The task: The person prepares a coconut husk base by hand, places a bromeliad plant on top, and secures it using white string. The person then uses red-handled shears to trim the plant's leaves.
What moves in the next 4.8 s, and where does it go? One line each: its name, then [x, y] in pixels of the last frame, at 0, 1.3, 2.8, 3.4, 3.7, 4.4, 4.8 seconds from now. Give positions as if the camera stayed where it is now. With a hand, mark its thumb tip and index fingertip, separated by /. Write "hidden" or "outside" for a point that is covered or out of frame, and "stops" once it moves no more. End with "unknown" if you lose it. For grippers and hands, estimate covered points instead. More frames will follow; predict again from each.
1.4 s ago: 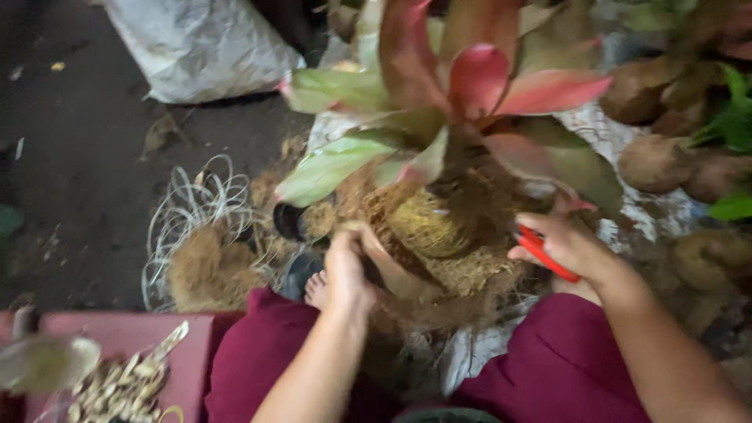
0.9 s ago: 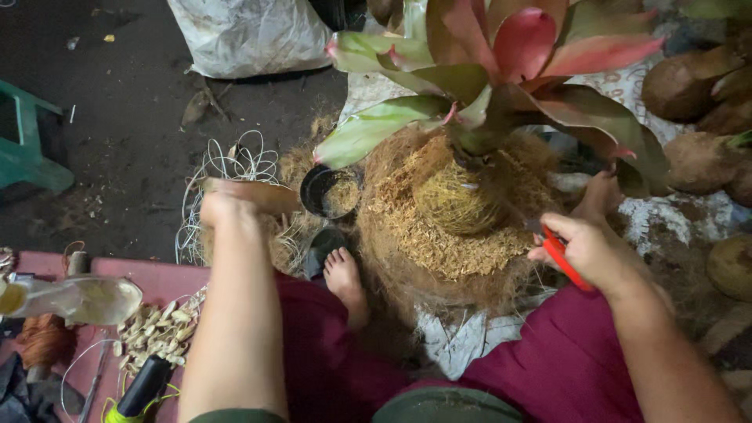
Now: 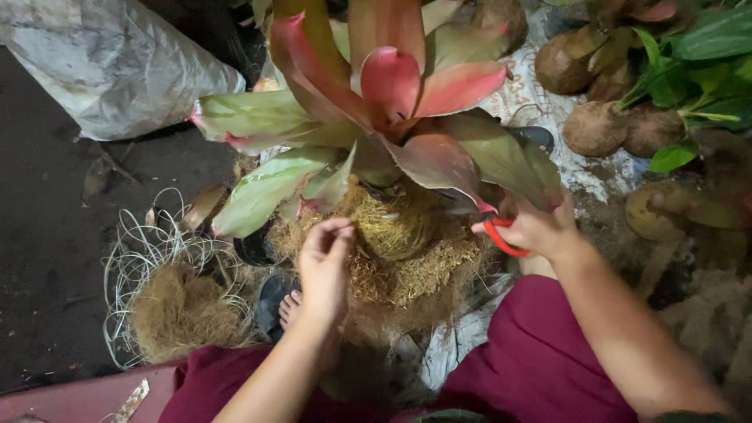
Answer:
bromeliad plant with wrapped root ball: [390, 139] [389, 154] [402, 151] [409, 142] [415, 141] [412, 148] [412, 149]
red-handled shears: [488, 220] [512, 139] hidden [490, 239] [486, 244] [478, 258] [458, 266]
left hand: [346, 232]/[347, 218] [392, 232]/[388, 223] [364, 233]/[360, 217] [379, 225]/[367, 208] [384, 200]/[367, 185] [365, 211]/[358, 191] [352, 200]/[356, 183]
right hand: [475, 228]/[497, 183] [524, 143]/[517, 145] [473, 246]/[467, 231] [481, 266]/[494, 224] [474, 267]/[495, 232] [480, 255]/[484, 255] [452, 285]/[471, 284]

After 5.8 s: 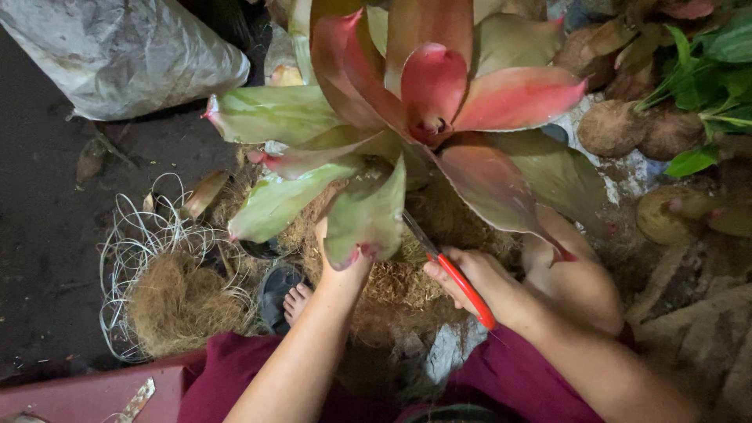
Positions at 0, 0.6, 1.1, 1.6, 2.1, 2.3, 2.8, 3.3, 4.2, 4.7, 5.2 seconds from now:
bromeliad plant with wrapped root ball: [428, 143] [427, 139] [417, 138] [411, 147] [415, 148] [416, 147] [412, 135] [403, 137] [367, 96] stops
red-handled shears: [441, 258] [447, 266] [443, 268] [440, 266] [432, 264] [431, 263] [444, 268] [501, 235] [466, 150] [460, 138] [451, 143]
left hand: [367, 206]/[363, 189] [342, 189]/[326, 170] [367, 187]/[358, 160] [363, 190]/[359, 166] [362, 194]/[362, 172] [361, 191]/[363, 170] [329, 183]/[333, 171] [400, 204]/[368, 178] [389, 174]/[380, 151] stops
right hand: [428, 266]/[445, 282] [435, 278]/[444, 287] [433, 281]/[448, 291] [428, 276]/[448, 294] [420, 272]/[432, 287] [419, 271]/[432, 286] [434, 293]/[457, 277] [484, 231]/[498, 179] [462, 172]/[485, 112] [463, 143]/[474, 108] [446, 145]/[457, 118]

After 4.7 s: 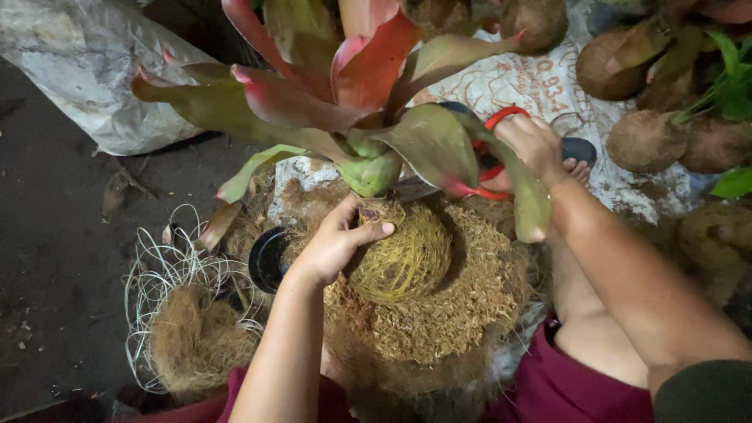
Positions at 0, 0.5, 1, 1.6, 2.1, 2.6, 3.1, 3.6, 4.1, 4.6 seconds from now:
bromeliad plant with wrapped root ball: [367, 139] [368, 136] [368, 136] [371, 136] [377, 134] [382, 133] stops
red-handled shears: [472, 172] [462, 179] [456, 183] [462, 185] [471, 185] [478, 187] stops
left hand: [389, 229]/[386, 192] [388, 229]/[384, 192] [387, 229]/[385, 193] [399, 230]/[388, 191] [402, 230]/[392, 196] [406, 228]/[392, 200] stops
right hand: [477, 176]/[487, 140] [456, 181]/[467, 153] [449, 196]/[454, 158] [460, 196]/[479, 144] [466, 195]/[477, 152] [477, 198]/[484, 151] [474, 201]/[492, 169] [466, 208]/[485, 171] [469, 208]/[487, 168] [474, 197]/[498, 161]

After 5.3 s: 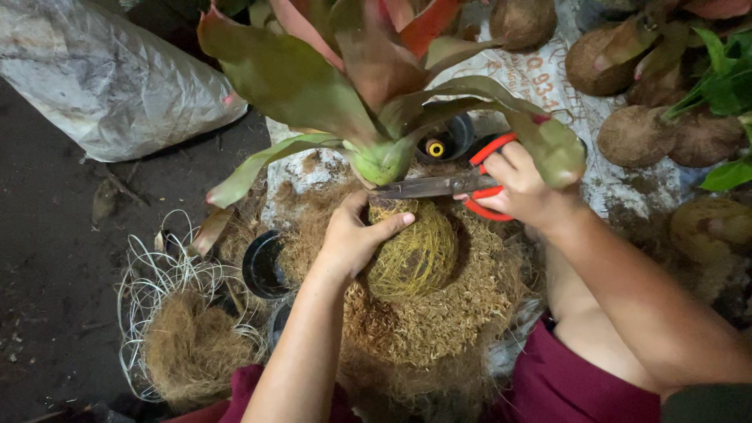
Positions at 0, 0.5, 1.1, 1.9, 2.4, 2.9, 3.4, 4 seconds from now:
bromeliad plant with wrapped root ball: [382, 127] [364, 124] [341, 136] [362, 144] [319, 188] [351, 166] [372, 145] [401, 165]
red-handled shears: [461, 184] [484, 175] [483, 183] [715, 198] [599, 329] [620, 310] [665, 357] hidden
left hand: [409, 220]/[388, 197] [392, 216]/[381, 193] [367, 222]/[363, 206] [398, 221]/[384, 208] [388, 231]/[387, 214] [351, 229]/[359, 209] [370, 238]/[363, 199] [386, 258]/[373, 210]
right hand: [473, 190]/[492, 167] [473, 201]/[496, 155] [496, 197]/[507, 172] [675, 211]/[721, 223] [600, 306]/[599, 316] [621, 302]/[620, 303] [491, 297]/[483, 270] [428, 218]/[427, 213]

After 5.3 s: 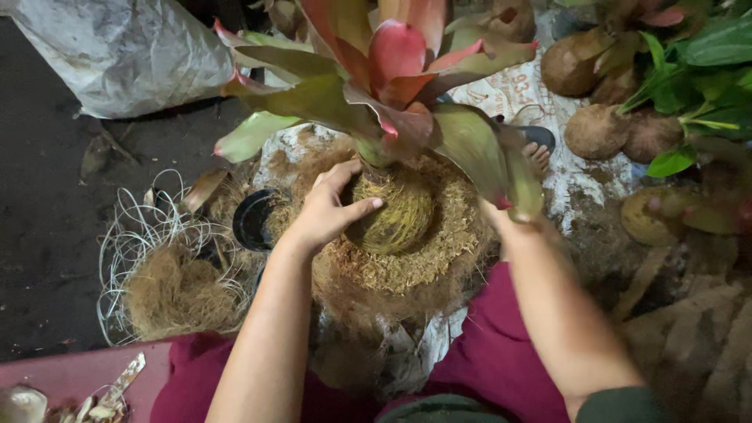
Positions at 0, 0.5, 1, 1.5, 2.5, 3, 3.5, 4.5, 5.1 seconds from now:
bromeliad plant with wrapped root ball: [394, 115] [418, 162] [415, 154] [406, 150] [429, 144] [418, 140] [432, 137] [422, 140] [425, 139]
coconut fiber mat topped with moss: [402, 249] [402, 249] [402, 249] [402, 249] [381, 247] [392, 256] [399, 255] [401, 255] [392, 258]
left hand: [377, 205]/[363, 164] [399, 221]/[362, 181] [407, 213]/[389, 183] [400, 199]/[364, 173] [295, 246]/[286, 244] [321, 211]/[330, 206] [324, 201]/[322, 189] [330, 187]/[326, 180] [305, 193]/[318, 188]
right hand: [489, 135]/[499, 121] [423, 205]/[432, 183] [411, 196]/[424, 165] [398, 201]/[415, 160] [391, 192]/[394, 159] [381, 202]/[388, 150] [380, 194]/[382, 170] [383, 199]/[397, 151] [387, 199]/[389, 161]

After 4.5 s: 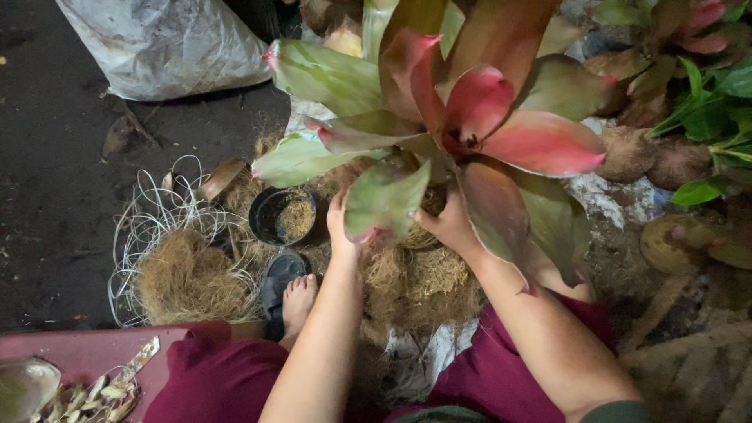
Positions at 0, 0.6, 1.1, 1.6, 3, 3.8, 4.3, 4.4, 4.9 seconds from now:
bromeliad plant with wrapped root ball: [456, 153] [460, 152] [462, 149] [467, 146] [426, 155] [402, 151] [416, 153] stops
coconut fiber mat topped with moss: [417, 264] [408, 266] [421, 262] [418, 264] [431, 266] [442, 266] [442, 273] [440, 273] [432, 273]
left hand: [351, 189]/[347, 182] [326, 192]/[339, 188] [383, 200]/[367, 179] [410, 224]/[367, 171] [426, 211]/[387, 185] [405, 193]/[393, 169] [404, 205]/[383, 176] [403, 204]/[380, 177] [404, 195]/[377, 163]
right hand: [410, 207]/[428, 161] [414, 208]/[421, 170] [398, 203]/[408, 184] [407, 204]/[412, 184] [547, 157]/[570, 144] [564, 149]/[581, 148] [481, 180]/[492, 171] [469, 190]/[477, 178] [433, 224]/[432, 211]

